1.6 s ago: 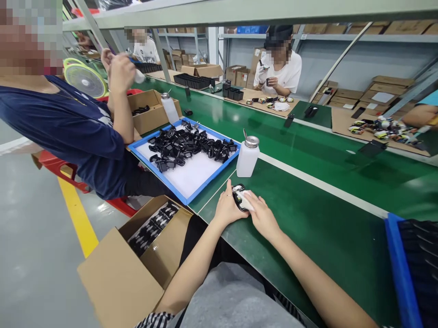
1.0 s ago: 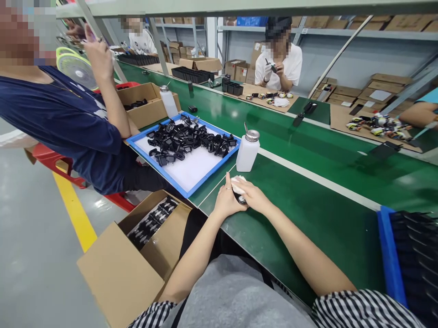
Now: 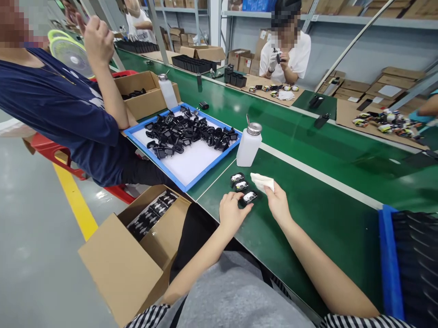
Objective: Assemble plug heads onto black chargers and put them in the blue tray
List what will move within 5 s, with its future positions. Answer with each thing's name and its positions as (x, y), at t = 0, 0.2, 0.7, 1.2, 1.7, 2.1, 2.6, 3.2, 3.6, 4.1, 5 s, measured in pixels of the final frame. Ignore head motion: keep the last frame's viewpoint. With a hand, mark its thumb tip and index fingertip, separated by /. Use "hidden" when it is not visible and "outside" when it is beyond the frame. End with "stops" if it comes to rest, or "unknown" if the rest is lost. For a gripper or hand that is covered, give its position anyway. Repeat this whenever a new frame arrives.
white wiping cloth: (262, 182) (253, 196) (262, 191) (251, 172) (263, 177) (263, 164) (256, 168) (253, 162) (274, 171) stops
black charger body: (242, 186) (242, 186) (242, 186) (242, 186) (252, 179) (254, 176) (251, 183) (248, 185) (247, 184) (245, 187) (246, 195)
black charger body: (237, 178) (237, 178) (237, 178) (237, 178) (237, 178) (237, 178) (240, 176) (247, 175) (245, 175) (243, 178) (246, 186)
black charger body: (203, 106) (203, 106) (203, 106) (203, 106) (203, 106) (203, 106) (203, 106) (203, 106) (239, 118) (262, 126) (245, 173)
left hand: (250, 203)/(244, 196) (250, 204)/(247, 197) (251, 204)/(247, 196) (253, 205)/(228, 173) (253, 204)/(231, 171) (254, 202)/(229, 173) (255, 203)/(231, 171) (253, 205)/(245, 166) (256, 203)/(242, 166) (250, 202)/(242, 166) (248, 216)/(235, 172)
right hand: (264, 184)/(258, 176) (261, 199)/(247, 191) (269, 194)/(256, 186) (256, 178)/(247, 168) (268, 183)/(259, 177) (265, 165)/(262, 162) (255, 174)/(252, 170) (249, 162)/(245, 162) (269, 165)/(267, 163) (254, 131)/(258, 128) (254, 172)/(250, 169)

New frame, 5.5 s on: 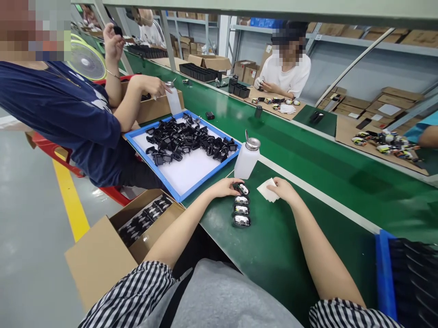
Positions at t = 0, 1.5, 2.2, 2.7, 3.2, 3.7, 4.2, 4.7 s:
white wiping cloth: (268, 190) (263, 197) stops
black plug head: hidden (216, 170) (256, 177) (251, 181) (250, 183) (243, 183) (243, 183) (247, 181)
left hand: (239, 194)/(244, 183) (209, 176)/(215, 173) (232, 189)/(238, 178) (241, 194)/(241, 183) (240, 193)/(242, 181) (240, 192)/(242, 180) (242, 191)/(243, 182) (241, 192)/(242, 184)
right hand: (266, 186)/(269, 186) (267, 183)/(264, 176) (256, 175)/(255, 175) (250, 183)/(250, 179) (247, 188)/(247, 180) (243, 188)/(242, 181) (245, 187)/(241, 181) (245, 191)/(244, 184)

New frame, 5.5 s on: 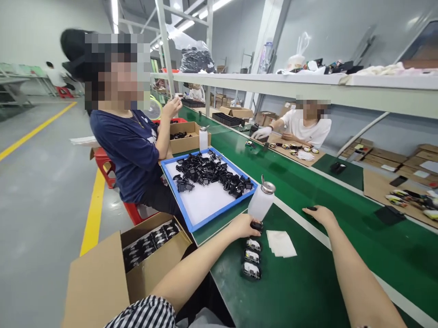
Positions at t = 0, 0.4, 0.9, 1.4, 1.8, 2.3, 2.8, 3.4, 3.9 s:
white wiping cloth: (281, 243) (281, 243) (281, 243) (281, 243) (278, 240) (291, 261) (313, 269) (304, 267) (304, 267)
black charger body: (311, 210) (310, 229) (292, 236) (278, 268) (278, 266) (278, 262) stops
black plug head: hidden hidden hidden hidden hidden hidden hidden (179, 178) (270, 243)
left hand: (259, 233)/(262, 226) (243, 223)/(242, 219) (221, 211)/(221, 209) (192, 182)/(195, 177) (275, 279)/(275, 255) (281, 269)/(274, 256) (275, 267)/(274, 251) (191, 189)/(195, 184) (276, 250)/(272, 232)
right hand: (302, 206)/(307, 210) (295, 226)/(303, 217) (285, 237)/(292, 228) (279, 275)/(282, 268) (280, 237)/(288, 238) (293, 264)/(286, 246) (314, 266)/(324, 258) (334, 271)/(348, 265) (288, 274)/(287, 251)

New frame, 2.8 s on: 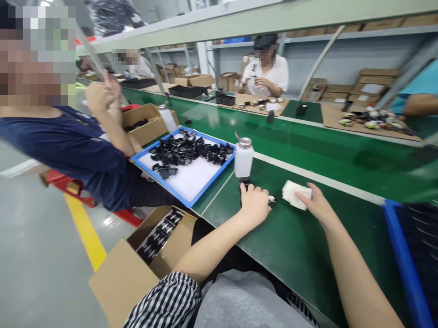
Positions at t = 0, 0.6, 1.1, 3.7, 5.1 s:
black charger body: (271, 200) (271, 201) (270, 201) hidden (245, 186)
black plug head: hidden (160, 169) (263, 192) hidden (245, 182)
black charger body: (188, 121) (188, 121) (188, 121) (188, 121) (246, 139)
left hand: (269, 205)/(265, 195) (176, 173)/(178, 167) (265, 190)/(259, 179) (276, 205)/(279, 202) (187, 166)/(184, 161)
right hand: (297, 193)/(304, 185) (311, 190)/(321, 182) (278, 204)/(274, 188) (272, 197)/(268, 200) (242, 143)/(247, 138)

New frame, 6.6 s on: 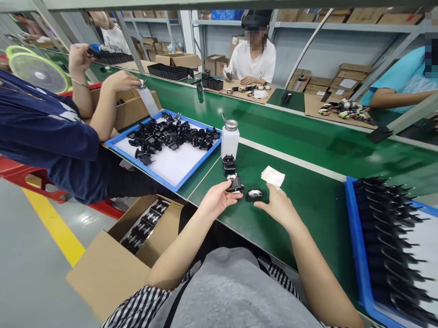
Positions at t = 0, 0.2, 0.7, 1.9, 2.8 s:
black charger body: (255, 195) (257, 194) (265, 192) (260, 192) (265, 195)
black plug head: (235, 186) (251, 189) (271, 187) (264, 188) (266, 191)
left hand: (232, 180)/(239, 182) (247, 184)/(252, 185) (267, 181)/(272, 182) (259, 201)/(252, 193) (263, 201)/(255, 196)
right hand: (253, 199)/(260, 186) (257, 185)/(253, 180) (270, 193)/(263, 180) (267, 188)/(268, 186) (266, 198)/(260, 190)

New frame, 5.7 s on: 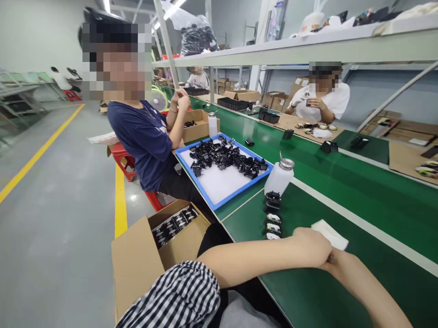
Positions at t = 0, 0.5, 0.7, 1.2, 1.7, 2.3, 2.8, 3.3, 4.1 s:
black charger body: (273, 200) (273, 199) (274, 197) (341, 278) (352, 290) hidden outside hidden hidden
black plug head: (274, 195) (274, 194) (276, 194) (347, 276) (354, 285) hidden outside hidden hidden
black charger body: (272, 208) (273, 206) (274, 204) (342, 293) (346, 305) hidden outside hidden hidden
black plug head: (273, 202) (274, 202) (275, 201) (348, 291) (348, 301) hidden outside hidden hidden
black charger body: hidden (298, 223) (300, 224) outside (343, 324) hidden outside hidden hidden
black plug head: hidden (302, 219) (303, 221) (359, 326) (345, 320) hidden outside hidden hidden
black charger body: (249, 142) (249, 142) (249, 142) (249, 142) (249, 142) (249, 142) (249, 142) (249, 142) (308, 188)
left hand: (317, 259)/(318, 256) (268, 211)/(268, 191) (273, 209)/(270, 193) (343, 304)/(336, 268) outside/(349, 279) unknown

